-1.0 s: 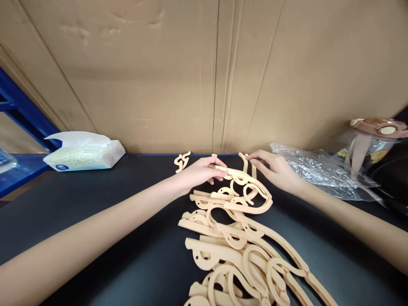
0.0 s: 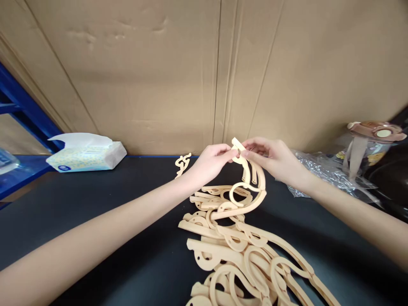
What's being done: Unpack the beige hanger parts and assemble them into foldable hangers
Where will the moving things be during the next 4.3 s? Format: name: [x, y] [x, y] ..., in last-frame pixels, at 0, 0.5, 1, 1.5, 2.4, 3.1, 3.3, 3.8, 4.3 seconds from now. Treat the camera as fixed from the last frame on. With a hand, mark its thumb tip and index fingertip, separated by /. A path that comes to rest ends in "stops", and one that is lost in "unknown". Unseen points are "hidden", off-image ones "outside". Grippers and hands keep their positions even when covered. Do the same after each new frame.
beige foldable hanger: [250, 180] [286, 157] [231, 151] [212, 157] [216, 172] [239, 138] [240, 141] [241, 142] [247, 144]
left hand: [239, 150]/[239, 161] [224, 148]/[220, 160] [207, 139]/[220, 162] [215, 168]/[223, 158] [226, 151]/[216, 162] [221, 142]/[220, 156] [220, 143]/[215, 157] [219, 144]/[217, 155] [219, 147]/[217, 158]
right hand: [242, 152]/[238, 154] [244, 139]/[245, 143] [266, 129]/[271, 130] [234, 162]/[229, 153] [253, 156]/[255, 158] [245, 139]/[240, 139] [245, 140]/[240, 143] [248, 145]/[236, 143] [246, 146]/[240, 144]

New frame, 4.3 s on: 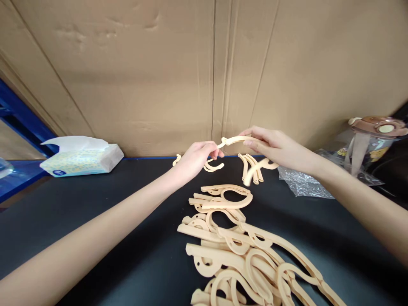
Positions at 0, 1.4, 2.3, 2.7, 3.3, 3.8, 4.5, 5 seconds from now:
beige foldable hanger: [245, 143] [243, 133] [259, 154] [261, 157] hidden hidden [263, 168] [263, 168]
beige hanger hook: [212, 159] [216, 169] [216, 169] [216, 169] [216, 169] [216, 169] hidden hidden
beige hanger end piece: hidden [216, 157] [223, 150] [187, 166] [181, 161] hidden hidden hidden
beige foldable hanger: [229, 196] [229, 196] [229, 196] [229, 196] [237, 182] [254, 177] [220, 145] [215, 170]
left hand: [217, 147]/[215, 159] [221, 138]/[226, 156] [221, 148]/[221, 160] [196, 163]/[191, 159] [221, 160]/[222, 160] [222, 141]/[218, 159] [221, 145]/[224, 150] [228, 163]/[231, 169]
right hand: [245, 145]/[238, 143] [258, 132]/[262, 129] [250, 139]/[246, 147] [267, 157]/[266, 157] [245, 163]/[238, 158] [235, 151]/[230, 153] [253, 134]/[258, 129] [246, 163]/[242, 162]

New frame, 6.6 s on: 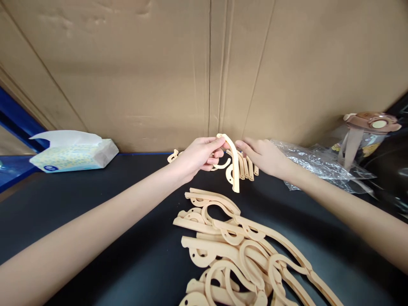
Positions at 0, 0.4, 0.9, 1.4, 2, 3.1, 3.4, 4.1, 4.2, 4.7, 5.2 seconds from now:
beige foldable hanger: [233, 158] [239, 143] [272, 163] [240, 144] [227, 158] [259, 163] [257, 164] hidden hidden hidden hidden
beige hanger hook: hidden [213, 153] [221, 153] hidden hidden [210, 164] [210, 164] hidden hidden hidden hidden
beige hanger end piece: hidden hidden hidden [211, 167] [212, 160] [160, 164] [156, 166] stops
beige foldable hanger: hidden hidden hidden [266, 237] [266, 237] [266, 237] [266, 237] [263, 184] [264, 175] [270, 157] [262, 148]
beige hanger end piece: hidden hidden hidden hidden hidden hidden hidden [238, 169] [230, 169] [202, 151] [181, 159]
left hand: [228, 139]/[229, 151] [222, 142]/[223, 150] [221, 144]/[222, 158] [216, 133]/[226, 157] [217, 149]/[218, 149] [200, 169]/[203, 165] [213, 171]/[213, 163] [229, 154]/[220, 165] [226, 148]/[220, 161] [200, 143]/[198, 155] [219, 145]/[228, 164]
right hand: [239, 146]/[240, 155] [232, 143]/[229, 143] [245, 129]/[241, 139] [268, 127]/[276, 126] [240, 164]/[238, 162] [266, 163]/[261, 165] [270, 219]/[283, 218] [244, 154]/[244, 155] [241, 148]/[243, 148] [237, 127]/[237, 141] [278, 106]/[269, 108]

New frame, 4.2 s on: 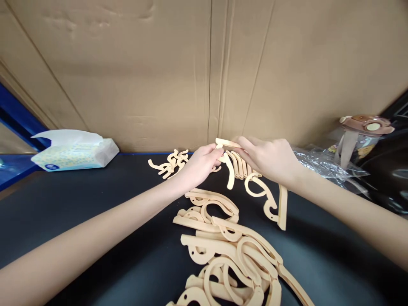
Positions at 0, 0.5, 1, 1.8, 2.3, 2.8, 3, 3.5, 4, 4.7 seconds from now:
beige foldable hanger: [261, 174] [267, 157] [260, 148] [213, 143] [209, 151] [226, 148] [238, 130] [230, 139] [235, 139] [235, 154]
beige hanger end piece: [229, 168] [201, 150] [180, 159] hidden hidden hidden hidden hidden hidden hidden
beige curved hanger arm: hidden hidden hidden hidden [259, 127] [258, 162] stops
beige hanger hook: hidden hidden hidden hidden hidden hidden hidden [222, 150] [211, 162] [211, 162]
beige hanger end piece: hidden hidden hidden hidden hidden hidden hidden hidden [210, 159] [221, 158]
beige foldable hanger: [207, 219] [207, 219] [207, 219] [207, 219] [199, 209] [202, 198] stops
left hand: [225, 148]/[219, 160] [199, 143]/[197, 155] [218, 145]/[227, 164] [221, 150]/[217, 150] [225, 156]/[227, 156] [234, 110]/[230, 132] [237, 109]/[239, 127] [225, 137]/[222, 152] [214, 140]/[211, 154] [227, 151]/[220, 166]
right hand: [240, 148]/[242, 149] [236, 128]/[236, 142] [275, 108]/[267, 109] [241, 140]/[240, 133] [260, 132]/[254, 141] [251, 148]/[256, 158] [248, 119]/[236, 126] [240, 141]/[241, 146] [253, 125]/[261, 125] [238, 145]/[236, 151]

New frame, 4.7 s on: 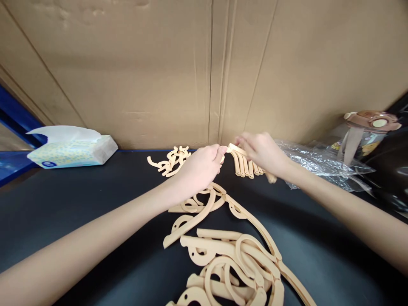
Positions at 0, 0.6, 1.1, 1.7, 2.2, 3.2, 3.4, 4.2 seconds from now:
beige foldable hanger: [237, 151] [250, 152] [273, 140] [263, 162] hidden hidden hidden hidden
beige hanger end piece: [223, 155] [225, 153] [180, 160] [177, 162] hidden hidden hidden hidden
beige foldable hanger: [196, 210] [196, 210] [196, 210] [205, 200] [234, 157] [261, 166] [276, 180] [283, 147]
beige hanger end piece: hidden hidden hidden hidden hidden [205, 171] [220, 174] [180, 155]
left hand: [228, 148]/[221, 163] [223, 148]/[224, 160] [193, 166]/[191, 162] [207, 204]/[204, 197] [224, 144]/[220, 149] [223, 145]/[217, 159] [221, 150]/[219, 164] unknown
right hand: [240, 142]/[238, 148] [243, 140]/[239, 146] [273, 143]/[274, 138] [279, 172]/[266, 170] [230, 147]/[226, 129] [242, 150]/[236, 152] [234, 152]/[235, 158] [289, 111]/[284, 108]

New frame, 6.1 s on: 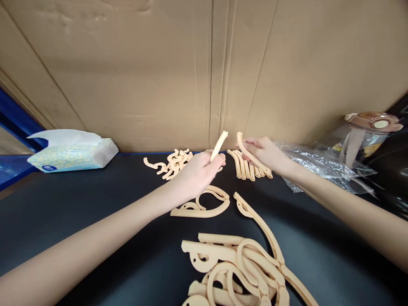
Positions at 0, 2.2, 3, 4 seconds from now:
beige foldable hanger: [218, 148] [249, 165] hidden [227, 147]
beige curved hanger arm: [250, 155] [265, 162] [264, 162] [268, 160]
left hand: [223, 155]/[220, 168] [233, 175]/[244, 175] unknown
right hand: [244, 145]/[237, 151] [261, 161]/[259, 155] [260, 163]/[258, 151] [262, 155]/[270, 158]

